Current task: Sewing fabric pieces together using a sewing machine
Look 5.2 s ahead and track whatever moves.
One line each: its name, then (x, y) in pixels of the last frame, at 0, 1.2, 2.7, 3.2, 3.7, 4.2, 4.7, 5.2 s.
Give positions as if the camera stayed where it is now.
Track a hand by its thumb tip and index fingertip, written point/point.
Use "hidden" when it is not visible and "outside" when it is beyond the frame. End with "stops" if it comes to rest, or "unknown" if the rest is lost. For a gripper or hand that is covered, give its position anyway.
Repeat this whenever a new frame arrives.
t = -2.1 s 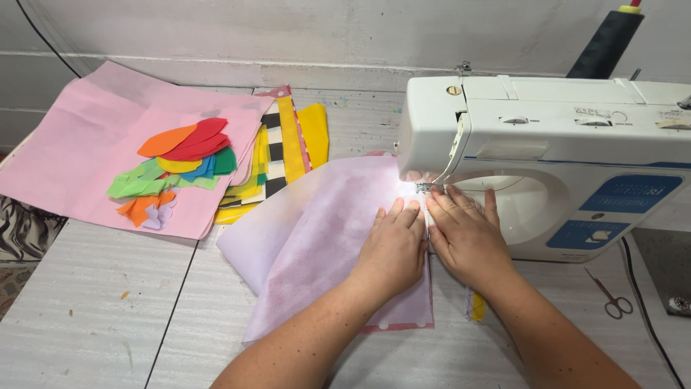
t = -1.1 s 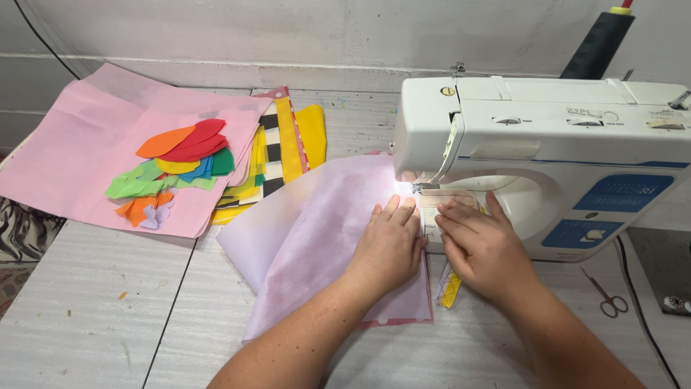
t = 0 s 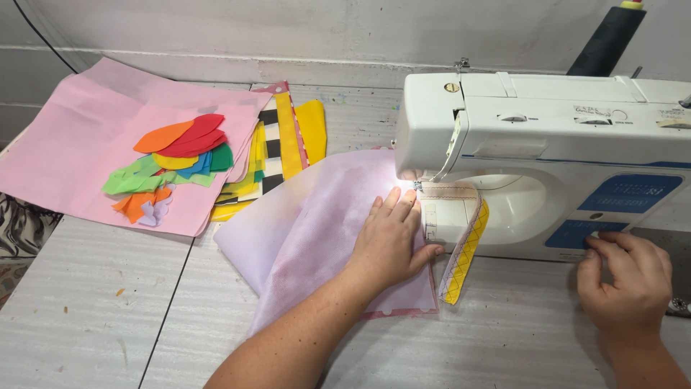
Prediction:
left hand: (442, 251)/(419, 204) (441, 251)/(418, 196) (442, 257)/(421, 199) (443, 260)/(420, 202) (443, 265)/(420, 205) stops

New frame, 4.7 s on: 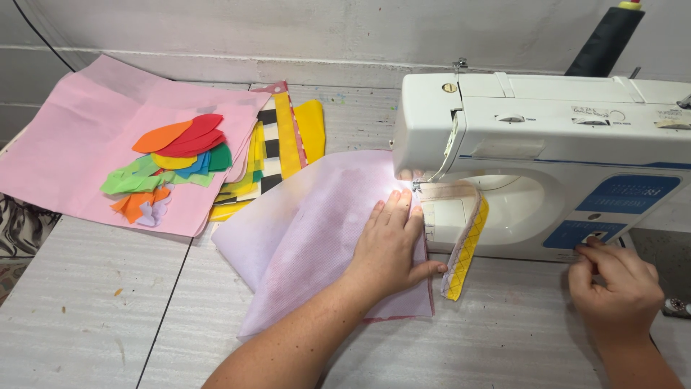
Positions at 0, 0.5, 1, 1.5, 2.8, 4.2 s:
left hand: (444, 271)/(418, 209) (444, 269)/(417, 210) (442, 262)/(417, 205) (440, 255)/(417, 197) (452, 271)/(410, 222) (399, 242)/(407, 225)
right hand: (593, 256)/(580, 248) (599, 256)/(593, 246) (595, 259)/(586, 249) (586, 258)/(576, 252) (479, 267)/(474, 235) (410, 296)/(421, 305)

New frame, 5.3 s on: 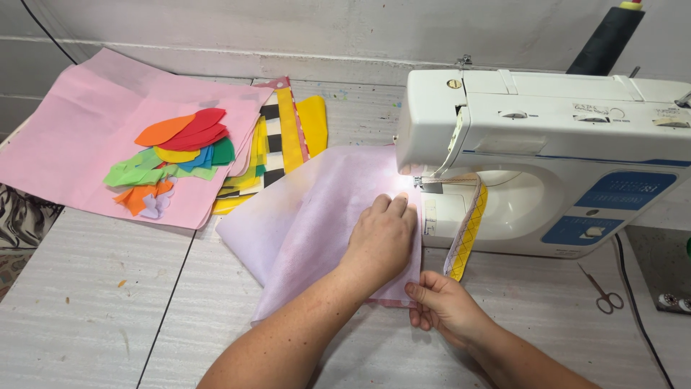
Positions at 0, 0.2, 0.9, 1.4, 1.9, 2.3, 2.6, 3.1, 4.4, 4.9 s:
lilac fabric layered with pink polka-dot fabric: (328, 225) (328, 225) (330, 221) (331, 218) (332, 216) (334, 213) (333, 212) (335, 210) (335, 203) (336, 201)
left hand: (402, 231)/(409, 218) (400, 232)/(408, 218) (403, 229)/(411, 203) (404, 227)/(412, 198) (403, 225)/(414, 199) (421, 228)/(412, 193) (422, 228)/(412, 191) (423, 226)/(412, 189) (422, 221)/(411, 180) (422, 219)/(409, 179)
right hand: (406, 289)/(414, 295) (405, 287)/(414, 294) (408, 280)/(418, 288) (410, 276)/(418, 284) (410, 272)/(421, 282) (412, 265)/(419, 279) (411, 265)/(418, 276) (412, 261)/(417, 271) (412, 252)/(418, 261) (412, 250)/(417, 258)

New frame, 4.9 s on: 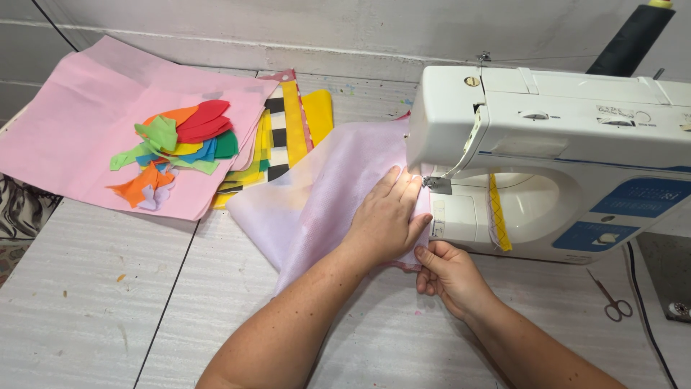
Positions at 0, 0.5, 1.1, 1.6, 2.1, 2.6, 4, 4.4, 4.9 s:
yellow and lilac stitched strap: (494, 194) (494, 194) (494, 194) (491, 204) (453, 222) (456, 216) (472, 185) stops
left hand: (429, 220)/(416, 178) (431, 214)/(418, 182) (423, 247)/(427, 217) (413, 243)/(417, 238) (416, 251)/(414, 241) (428, 242)/(409, 234) (422, 208)/(417, 201) (423, 227)/(420, 219) (426, 240)/(423, 230)
right hand: (417, 251)/(422, 259) (418, 246)/(418, 253) (429, 252)/(431, 265) (518, 246)/(481, 212) (455, 215)/(451, 212) (469, 214)/(462, 204) (434, 207)/(434, 203) (433, 206)/(437, 198) (432, 210)/(432, 197)

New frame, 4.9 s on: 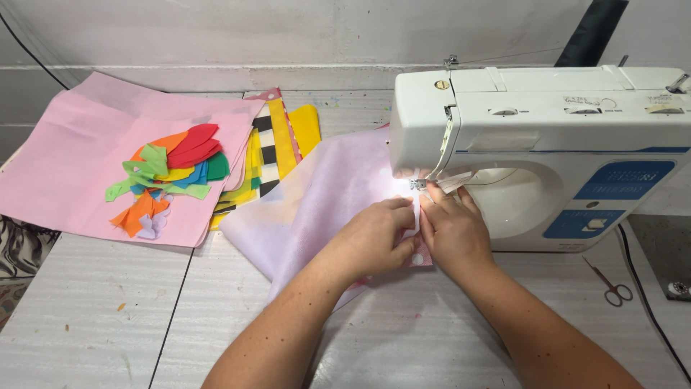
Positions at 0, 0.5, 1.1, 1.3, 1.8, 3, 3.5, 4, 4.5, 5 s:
lilac fabric layered with pink polka-dot fabric: (329, 212) (330, 212) (315, 216) (311, 216) (331, 210) (332, 217) (342, 213) (335, 220) stops
yellow and lilac stitched strap: (458, 180) (458, 180) (437, 176) (442, 188) (442, 188) (442, 188) (442, 188) (442, 188) (441, 189) (448, 187)
left hand: (417, 241)/(413, 231) (417, 246)/(421, 232) (413, 250)/(404, 226) (414, 256)/(400, 225) (434, 259)/(412, 218) (398, 231)/(415, 207) (409, 231)/(427, 216) (416, 237)/(416, 206) (413, 233)/(413, 206) (409, 233)/(416, 208)
right hand: (421, 211)/(421, 198) (422, 212)/(422, 195) (415, 207)/(410, 193) (441, 167)/(448, 162) (386, 131)/(363, 114) (468, 218)/(461, 215) (428, 254)/(423, 261) (423, 254)/(417, 264) (443, 200)/(438, 194) (440, 207)/(436, 202)

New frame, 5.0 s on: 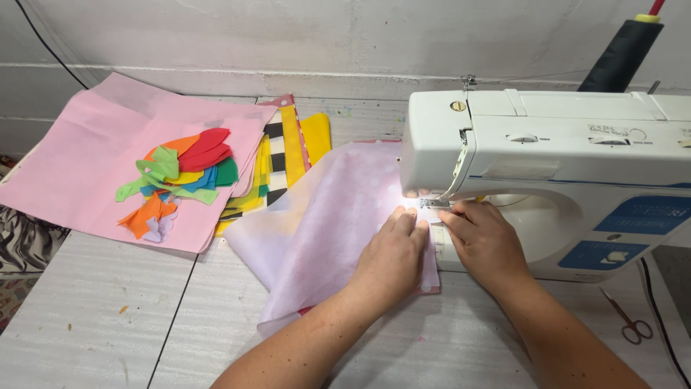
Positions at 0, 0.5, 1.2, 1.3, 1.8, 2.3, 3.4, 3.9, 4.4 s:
lilac fabric layered with pink polka-dot fabric: (341, 229) (338, 230) (335, 231) (335, 231) (337, 229) (338, 226) (339, 220) stops
left hand: (415, 250)/(424, 224) (420, 254)/(427, 222) (422, 265)/(425, 221) (421, 265)/(425, 221) (427, 245)/(424, 220) (422, 242)/(421, 215) (425, 237)/(425, 215) (426, 233)/(426, 215) (425, 229)/(427, 214)
right hand: (449, 224)/(445, 218) (435, 270)/(431, 287) (426, 276)/(419, 287) (425, 276)/(419, 285) (425, 276)/(418, 284) (424, 273)/(418, 284) (455, 270)/(445, 261) (596, 272)/(597, 262) (605, 273)/(604, 270)

